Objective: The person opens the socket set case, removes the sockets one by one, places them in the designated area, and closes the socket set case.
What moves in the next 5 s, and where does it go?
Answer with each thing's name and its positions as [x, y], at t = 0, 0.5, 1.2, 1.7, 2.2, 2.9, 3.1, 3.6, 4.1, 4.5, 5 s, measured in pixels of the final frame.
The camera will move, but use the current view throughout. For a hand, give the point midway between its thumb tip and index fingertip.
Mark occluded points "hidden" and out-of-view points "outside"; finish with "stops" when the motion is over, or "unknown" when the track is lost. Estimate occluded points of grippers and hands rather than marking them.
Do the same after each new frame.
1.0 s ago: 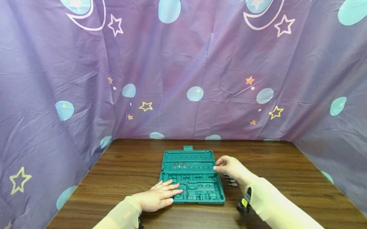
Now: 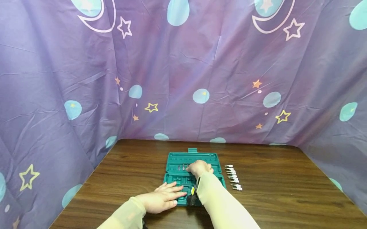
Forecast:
small chrome bit socket: [188, 167] [187, 167] [188, 167] [188, 166] [192, 160] [223, 173] [232, 181] [239, 191] stops
right hand: [194, 167] [193, 167] [194, 167] [194, 167] [197, 161] [229, 173] [237, 180] [245, 190] [245, 191] [245, 183] [204, 159]

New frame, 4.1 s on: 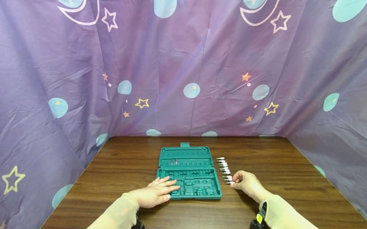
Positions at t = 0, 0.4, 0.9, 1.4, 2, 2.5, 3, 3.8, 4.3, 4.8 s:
small chrome bit socket: [177, 162] [177, 162] [177, 162] [176, 163] [176, 162] [176, 160] [186, 156] [223, 172] [229, 185] [229, 185]
right hand: [236, 182] [235, 174] [196, 153] [182, 161] [184, 161] [181, 159] [190, 157] [229, 172] [235, 184] [236, 185]

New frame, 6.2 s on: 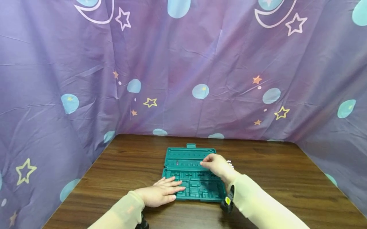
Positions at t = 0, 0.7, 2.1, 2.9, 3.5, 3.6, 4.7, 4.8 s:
small chrome bit socket: [177, 163] [177, 164] [177, 163] [181, 156] [220, 169] [226, 174] [239, 193] [239, 193]
right hand: [207, 162] [183, 162] [183, 162] [185, 157] [226, 170] [232, 174] [245, 192] [245, 192]

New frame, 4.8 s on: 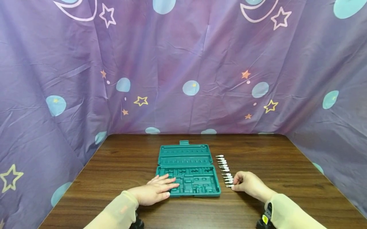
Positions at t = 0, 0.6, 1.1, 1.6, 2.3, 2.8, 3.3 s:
right hand: [237, 185] [216, 148] [208, 145] [213, 131] [211, 149] [207, 178] [189, 174]

